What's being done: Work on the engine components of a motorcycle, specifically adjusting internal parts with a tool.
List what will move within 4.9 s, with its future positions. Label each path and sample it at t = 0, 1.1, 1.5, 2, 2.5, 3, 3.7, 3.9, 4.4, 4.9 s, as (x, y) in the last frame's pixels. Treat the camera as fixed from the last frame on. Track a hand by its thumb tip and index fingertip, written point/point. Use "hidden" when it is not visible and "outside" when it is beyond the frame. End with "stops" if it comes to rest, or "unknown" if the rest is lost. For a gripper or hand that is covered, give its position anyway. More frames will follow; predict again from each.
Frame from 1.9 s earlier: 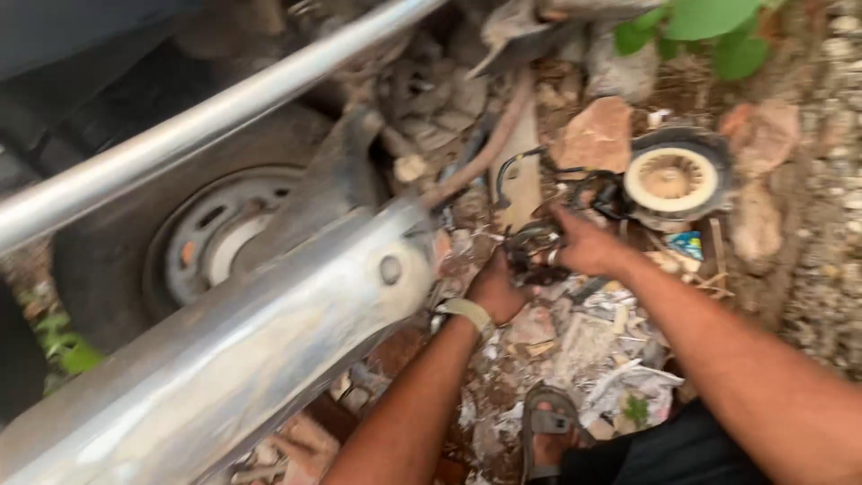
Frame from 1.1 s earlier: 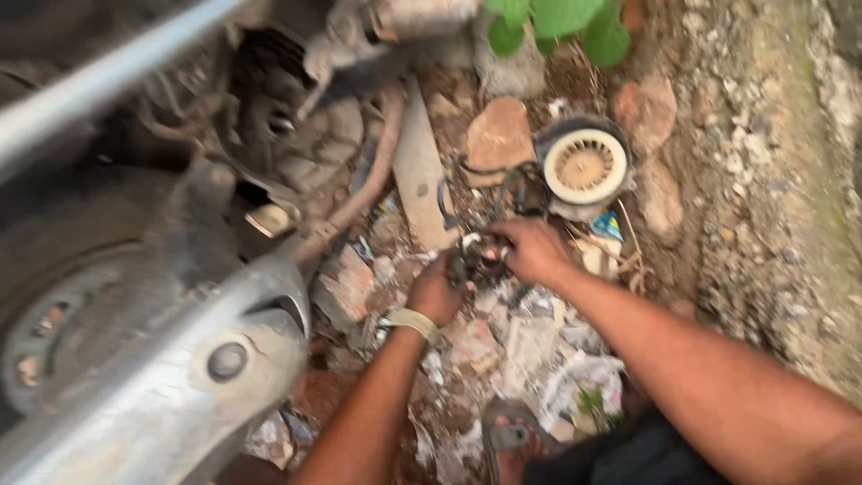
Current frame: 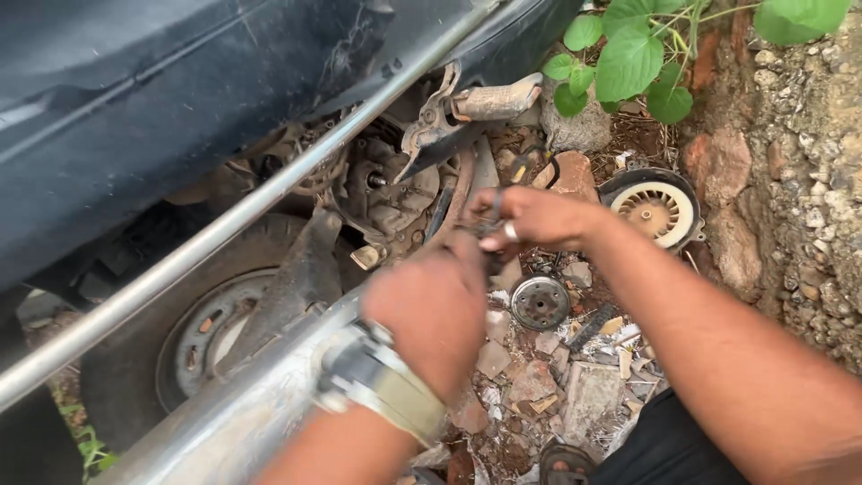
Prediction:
copper stator coil with wiring: (488, 238) (415, 211) (422, 230) (547, 435) (802, 207) (502, 197) (410, 194) (406, 183) (389, 182) (383, 179)
left hand: (466, 267)/(451, 264) (394, 219)/(392, 221) (423, 230)/(413, 210) (431, 316)/(488, 197) (383, 275)/(382, 218) (176, 407)/(214, 326) (383, 206)/(390, 158) (391, 225)/(383, 144) (377, 206)/(355, 123) (337, 184)/(335, 155)
right hand: (482, 246)/(464, 229) (424, 202)/(428, 181) (421, 226)/(430, 199) (533, 334)/(438, 377) outside/(711, 144) (491, 213)/(431, 246) (412, 189)/(410, 171) (419, 179)/(414, 152) (406, 172)/(402, 165) (404, 179)/(397, 165)

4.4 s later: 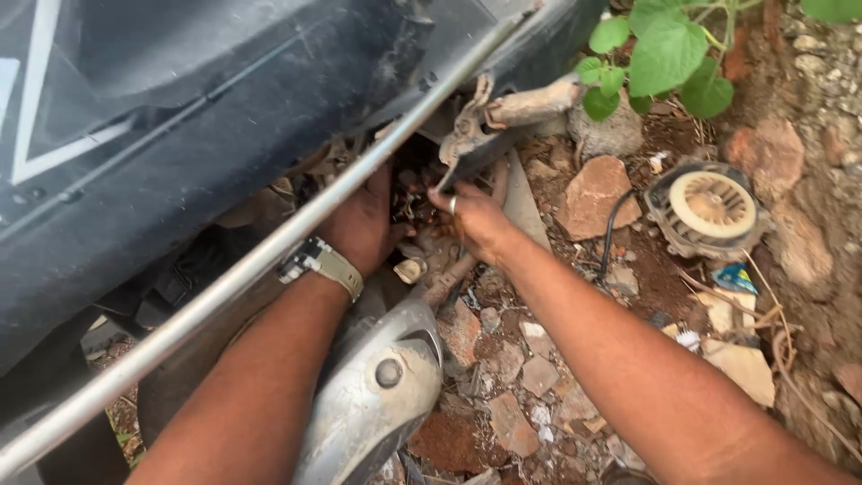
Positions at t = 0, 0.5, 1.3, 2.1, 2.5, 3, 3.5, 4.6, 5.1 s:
copper stator coil with wiring: (416, 202) (410, 200) (420, 199) (413, 205) (407, 204) (408, 200) (403, 206) (389, 213) (411, 201)
left hand: (406, 228)/(381, 146) (364, 209)/(361, 179) (345, 205)/(333, 208) (351, 222)/(336, 203) (386, 230)/(353, 197) (401, 227)/(389, 146) (387, 224)/(383, 185) (366, 200)/(372, 196) (387, 206)/(399, 163)
right hand: (433, 191)/(427, 184) (430, 198)/(423, 184) (444, 193)/(435, 183) (443, 192)/(441, 169) (444, 192)/(449, 169) (427, 188)/(420, 179) (416, 190)/(421, 182) (394, 244)/(399, 174) (493, 250)/(449, 205)

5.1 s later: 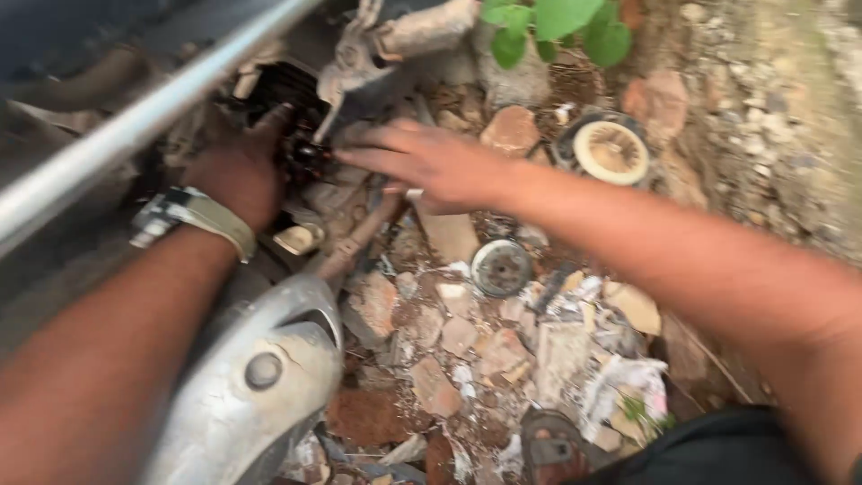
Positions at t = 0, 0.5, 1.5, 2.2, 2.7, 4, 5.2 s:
small silver bolt: hidden hidden hidden hidden (525, 215) (320, 169) (298, 180)
left hand: (274, 159)/(284, 107) (263, 173)/(279, 124) (286, 187)/(273, 136) (283, 187)/(263, 138) (279, 186)/(261, 142) (307, 175)/(302, 169) (286, 184)/(290, 175)
right hand: (403, 201)/(345, 151) (587, 225)/(582, 215) (539, 217)/(529, 197) (501, 237)/(507, 225) (523, 216)/(521, 217) (336, 164)/(327, 155) (318, 175)/(309, 165)

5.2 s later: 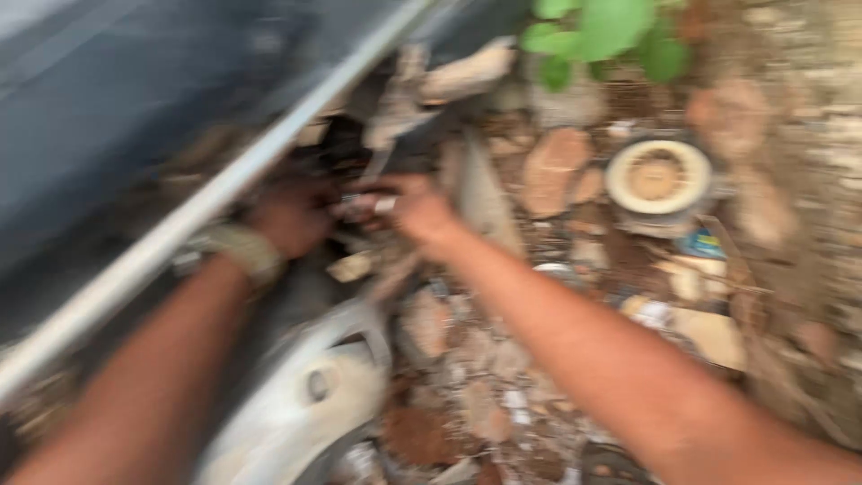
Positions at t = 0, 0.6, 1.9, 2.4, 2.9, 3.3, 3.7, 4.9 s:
copper stator coil with wiring: (347, 193) (366, 187) (367, 189) (372, 190) (366, 192) (362, 193) (341, 197) (332, 186)
black rubber hose: (563, 205) (563, 205) (576, 210) (581, 243) (574, 223) (569, 205) stops
right hand: (360, 200)/(353, 191) (442, 232)/(454, 233) (571, 260)/(545, 241) (586, 228)/(579, 230) (551, 237)/(528, 237) (542, 242)/(544, 244) (538, 253)/(528, 240) (370, 181)/(383, 176)

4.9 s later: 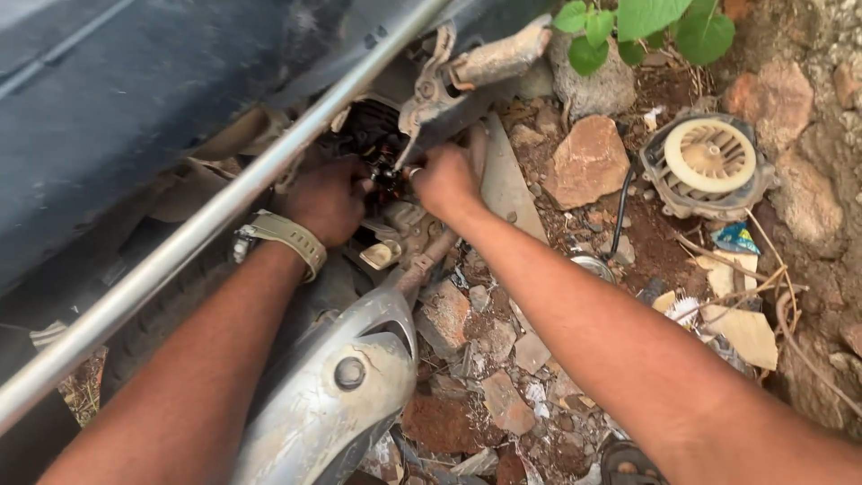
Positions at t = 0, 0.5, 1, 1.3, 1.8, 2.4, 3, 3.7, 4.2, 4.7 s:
copper stator coil with wiring: (384, 179) (383, 171) (377, 166) (379, 166) (373, 157) (389, 172) stops
left hand: (369, 186)/(366, 181) (369, 181)/(362, 173) (369, 183)/(365, 169) (366, 183)/(362, 169) (364, 182)/(364, 169) (374, 185)/(362, 174) (341, 218)/(341, 218) (371, 196)/(365, 206) (367, 192)/(366, 187) (363, 191)/(363, 191)
right hand: (408, 171)/(421, 165) (419, 172)/(420, 158) (416, 186)/(412, 174) (407, 191)/(399, 179) (392, 187)/(390, 179) (398, 178)/(392, 178) (401, 176)/(397, 173) (398, 201)/(385, 188) (399, 224)/(386, 219) (412, 221)/(387, 217)

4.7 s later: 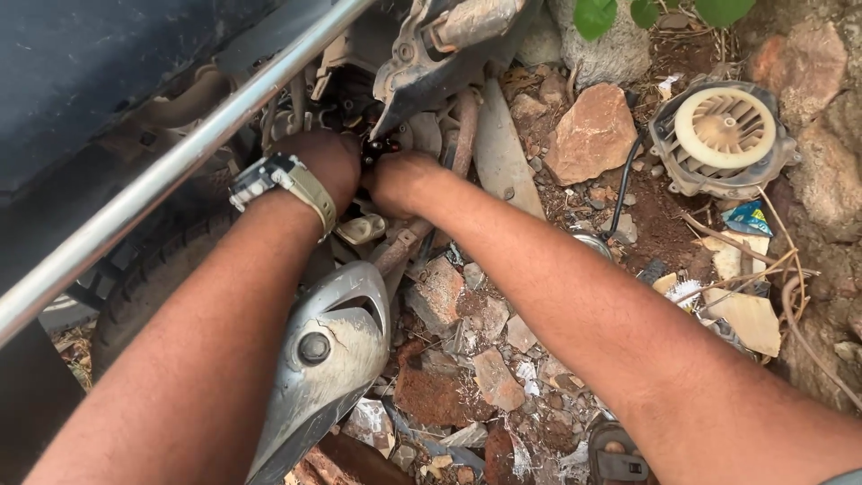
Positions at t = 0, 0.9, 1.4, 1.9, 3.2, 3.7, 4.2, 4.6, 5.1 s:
left hand: (338, 165)/(340, 165) (334, 158)/(338, 146) (336, 151)/(338, 149) (338, 149)/(346, 144) (355, 148)/(349, 152) (361, 127)/(368, 120) stops
right hand: (398, 197)/(373, 192) (385, 198)/(379, 194) (385, 191)/(376, 193) (376, 182)/(379, 187) (405, 129)/(400, 123) (403, 139)/(403, 132) (397, 142)/(402, 137) (394, 143)/(401, 137) (387, 143)/(392, 132)

